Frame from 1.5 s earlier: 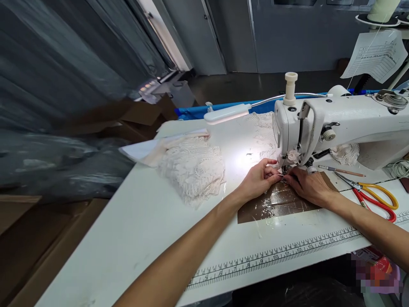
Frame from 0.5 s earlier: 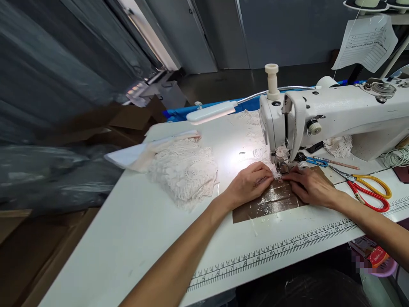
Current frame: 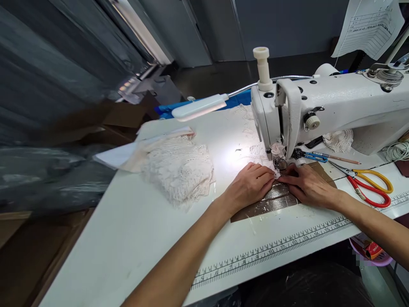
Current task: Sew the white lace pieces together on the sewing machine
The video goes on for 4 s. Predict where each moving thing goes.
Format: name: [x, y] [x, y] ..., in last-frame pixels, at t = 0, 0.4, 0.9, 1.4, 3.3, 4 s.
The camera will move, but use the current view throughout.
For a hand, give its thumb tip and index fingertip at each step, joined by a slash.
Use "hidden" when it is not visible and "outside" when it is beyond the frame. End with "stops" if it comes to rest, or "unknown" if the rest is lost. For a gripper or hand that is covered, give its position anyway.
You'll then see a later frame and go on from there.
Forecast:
left hand: [274, 177]/[274, 179] [274, 177]/[275, 180] [274, 178]/[275, 180] [273, 184]/[276, 182] [262, 147]/[260, 153] [267, 264]/[281, 245]
right hand: [289, 183]/[276, 180] [289, 171]/[280, 171] [289, 180]/[277, 177] [287, 184]/[276, 178] [301, 158]/[297, 152] [347, 137]/[338, 144]

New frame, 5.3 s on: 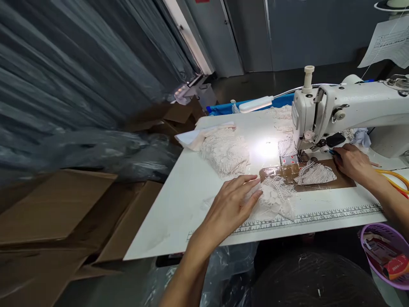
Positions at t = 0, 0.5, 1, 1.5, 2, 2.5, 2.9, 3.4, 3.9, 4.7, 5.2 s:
blue thread snips: [334, 153] [325, 179] [379, 153] [314, 192] [330, 177] [329, 168] [375, 165] [269, 152] [287, 166] [279, 167] [276, 172]
white lace piece: [275, 196] [271, 196] [279, 193] [285, 204] [283, 212] [272, 206] [257, 200] [233, 190] [265, 180] [275, 187] [275, 187]
left hand: [256, 191]/[260, 180] [238, 197]/[242, 196] [271, 190]/[271, 184] [273, 194]/[287, 196] [280, 216]/[294, 194] [259, 219]/[243, 219] unknown
right hand: [336, 156]/[334, 154] [321, 181]/[322, 171] [366, 150]/[368, 141] [315, 192]/[306, 183] [322, 174]/[318, 171] [323, 165]/[320, 162] [361, 154]/[359, 158] [267, 159]/[259, 151] [272, 162]/[280, 180] [277, 168]/[285, 183] [279, 169]/[287, 181]

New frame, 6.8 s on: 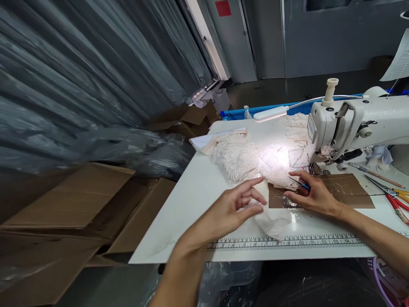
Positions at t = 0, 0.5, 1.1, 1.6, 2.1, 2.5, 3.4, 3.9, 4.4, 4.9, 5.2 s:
blue thread snips: [302, 184] [307, 247] [304, 198] [300, 202] [291, 237] [282, 237] [293, 219] [298, 219] [307, 219] [294, 226] [288, 229]
white lace piece: [272, 217] [256, 214] [236, 210] [236, 210] [236, 210] [236, 210] hidden hidden hidden hidden hidden
white lace piece: hidden [281, 215] [278, 244] [280, 256] [279, 256] [279, 257] [232, 246] [234, 208] stops
white lace piece: hidden [286, 206] [286, 206] [286, 206] [286, 206] [286, 206] [286, 206] [286, 206] [289, 220] [286, 268] [276, 261]
left hand: [262, 203]/[264, 176] [256, 197]/[261, 184] [269, 218]/[275, 218] [287, 239]/[277, 239] [285, 239]/[276, 210] [283, 242]/[269, 208] [237, 220]/[226, 193] [228, 187]/[227, 175] [271, 205]/[276, 207] [291, 236]/[288, 229] [283, 237]/[281, 238]
right hand: [284, 193]/[286, 176] [304, 251]/[281, 246] [300, 202]/[290, 194] [300, 207]/[291, 194] [291, 231]/[301, 254] [279, 233]/[290, 250] [294, 217]/[296, 231] [286, 229]/[291, 222] [289, 222]/[293, 228] [309, 245]/[311, 258] [287, 221]/[293, 243]

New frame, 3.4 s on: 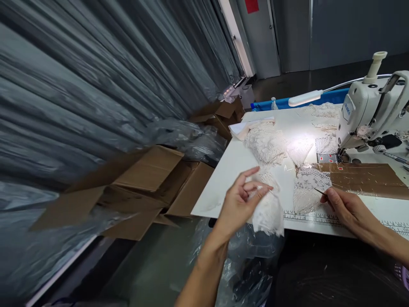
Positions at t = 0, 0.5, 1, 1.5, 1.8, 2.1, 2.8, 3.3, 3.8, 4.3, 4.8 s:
blue thread snips: [321, 194] [326, 196] [338, 192] [323, 199] [316, 203] [303, 201] [301, 196] [318, 188] [338, 186] [347, 171] [333, 182]
white lace piece: [267, 209] [265, 183] [266, 180] [266, 180] [266, 180] [266, 180] [266, 180] hidden hidden hidden hidden
white lace piece: [310, 188] [310, 188] [319, 191] [315, 229] [305, 223] [301, 221] [295, 219] [267, 190] [266, 181] stops
white lace piece: [299, 150] [299, 150] [299, 150] [299, 150] [299, 150] [299, 150] [299, 150] [299, 150] [309, 176] [322, 187] [302, 206]
left hand: [273, 186]/[261, 168] [262, 164]/[260, 154] [302, 178]/[304, 185] [321, 205]/[315, 204] [312, 207]/[308, 211] [308, 205]/[306, 209] [302, 202]/[303, 207] [273, 167]/[273, 162] [301, 196]/[306, 197] [317, 194]/[309, 189] [312, 192]/[308, 194]
right hand: [324, 190]/[323, 207] [314, 202]/[317, 199] [320, 191]/[322, 200] [340, 211]/[339, 227] [315, 195]/[319, 217] [301, 197]/[309, 213] [303, 192]/[310, 208] [321, 184]/[323, 203] [323, 191]/[328, 194] [326, 177]/[327, 173] [317, 185]/[313, 189]

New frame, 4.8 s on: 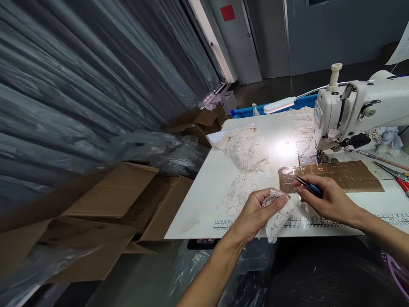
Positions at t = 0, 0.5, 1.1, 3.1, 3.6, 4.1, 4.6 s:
blue thread snips: [309, 186] [306, 187] [289, 201] hidden outside stops
white lace piece: [279, 215] [287, 222] [283, 223] [253, 152] [307, 192] [304, 189] [315, 178]
left hand: [291, 198]/[290, 200] [296, 201]/[298, 204] [292, 203]/[295, 206] [255, 155]/[256, 159] [299, 185]/[304, 176] [289, 173]/[292, 174] [300, 173]/[303, 171]
right hand: [296, 191]/[294, 194] [290, 191]/[295, 201] [288, 195]/[299, 213] unknown

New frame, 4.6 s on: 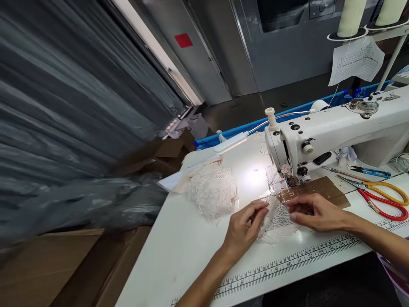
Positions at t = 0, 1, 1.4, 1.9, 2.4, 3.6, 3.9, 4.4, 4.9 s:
white lace piece: [279, 221] [276, 212] [282, 198] [280, 198] [276, 200] [281, 197] [279, 196] [277, 197] [275, 192]
left hand: [268, 211]/[272, 207] [267, 175]/[267, 172] [290, 210]/[290, 196] [283, 201]/[285, 196] [286, 204]/[287, 204] [288, 204]/[291, 203] [288, 203]/[290, 203] [288, 204]/[291, 203] [286, 202]/[289, 197]
right hand: [290, 220]/[283, 213] [291, 186]/[298, 196] [297, 199]/[296, 193] [295, 196]/[294, 196] [297, 192]/[292, 194] [297, 198]/[288, 195] [301, 189]/[292, 189] [302, 198]/[290, 199] [300, 204]/[288, 206]

